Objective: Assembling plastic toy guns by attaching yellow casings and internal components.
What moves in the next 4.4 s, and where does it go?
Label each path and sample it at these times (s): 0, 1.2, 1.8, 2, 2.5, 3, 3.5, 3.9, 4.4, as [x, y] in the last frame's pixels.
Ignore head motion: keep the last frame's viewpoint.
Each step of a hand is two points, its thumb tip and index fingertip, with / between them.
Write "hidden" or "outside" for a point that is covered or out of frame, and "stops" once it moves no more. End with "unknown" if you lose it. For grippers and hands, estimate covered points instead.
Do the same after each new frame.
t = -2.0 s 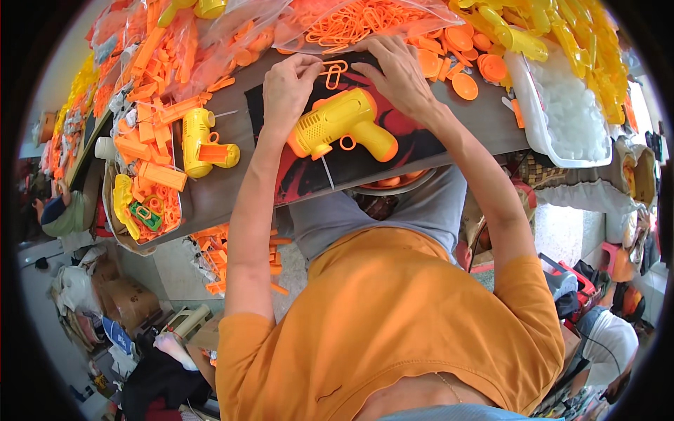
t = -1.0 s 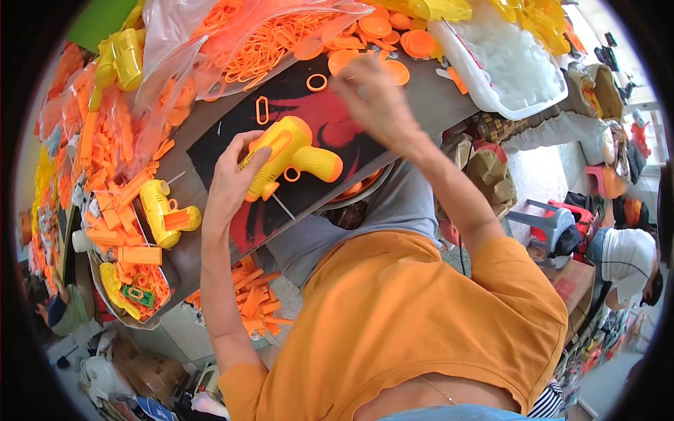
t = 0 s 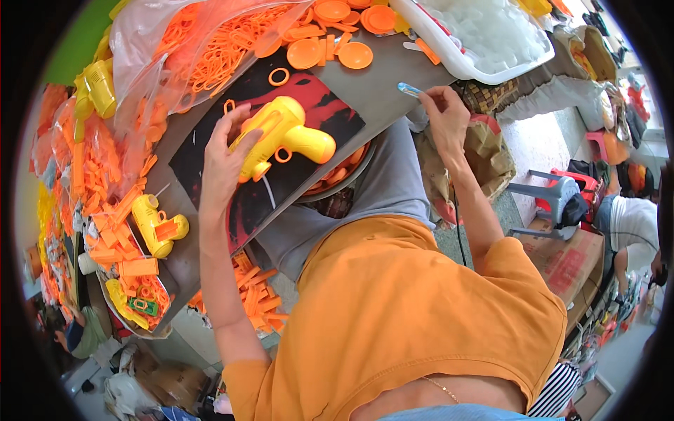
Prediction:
yellow toy gun with orange-tipped grip: [276, 131] [289, 125] [284, 132] [285, 127] [286, 132] [517, 157] hidden hidden hidden
yellow toy gun with open grip: [155, 226] [155, 226] [155, 226] [155, 226] [155, 226] [155, 226] [155, 226] [176, 207] [155, 238]
small orange oval frame: [266, 124] [283, 117] [278, 120] [277, 121] [276, 125] [516, 152] hidden hidden hidden
small blue label plate: [410, 91] [282, 117] [280, 119] [277, 121] [276, 125] [516, 152] hidden hidden hidden
left hand: [259, 130]/[249, 111] [272, 135]/[262, 124] [275, 136]/[266, 124] [275, 135]/[265, 124] [276, 142]/[270, 136] [149, 217]/[144, 208] [133, 237]/[127, 232] [168, 199]/[144, 199] [146, 236]/[136, 225]
right hand: [426, 95]/[429, 93] [296, 103]/[310, 102] [301, 131]/[279, 124] [291, 105]/[281, 97] [286, 114]/[280, 104] [518, 158]/[525, 130] [522, 144]/[529, 143] [390, 84]/[383, 74] [372, 40]/[373, 29]

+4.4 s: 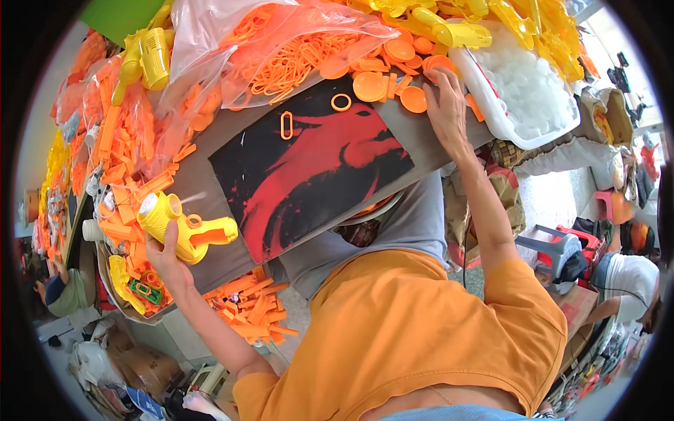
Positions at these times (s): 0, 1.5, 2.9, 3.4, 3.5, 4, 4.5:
yellow toy gun with open grip: [179, 226] [233, 209] [268, 164] [317, 135] [319, 138] [314, 136] [312, 133]
thick orange muzzle ring: hidden hidden [321, 76] [338, 113] stops
left hand: [170, 222]/[158, 208] [248, 200]/[212, 180] [301, 176]/[262, 139] [343, 156]/[315, 95] [343, 156]/[318, 84] [340, 160]/[308, 111] [334, 156]/[308, 109]
right hand: [426, 84]/[429, 74] [336, 194]/[339, 187] [339, 73]/[323, 75] [327, 93]/[322, 89] [329, 104]/[324, 86] [366, 134]/[320, 98] [362, 132]/[317, 95]

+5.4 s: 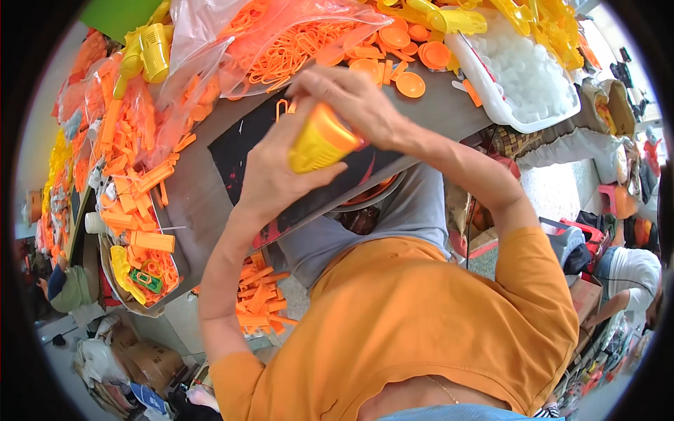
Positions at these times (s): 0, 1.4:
yellow toy gun with open grip: [316, 145] [297, 120]
thick orange muzzle ring: [337, 126] [263, 94]
left hand: [334, 167]/[319, 101] [325, 121]/[264, 97]
right hand: [320, 80]/[312, 91] [333, 140]/[331, 111]

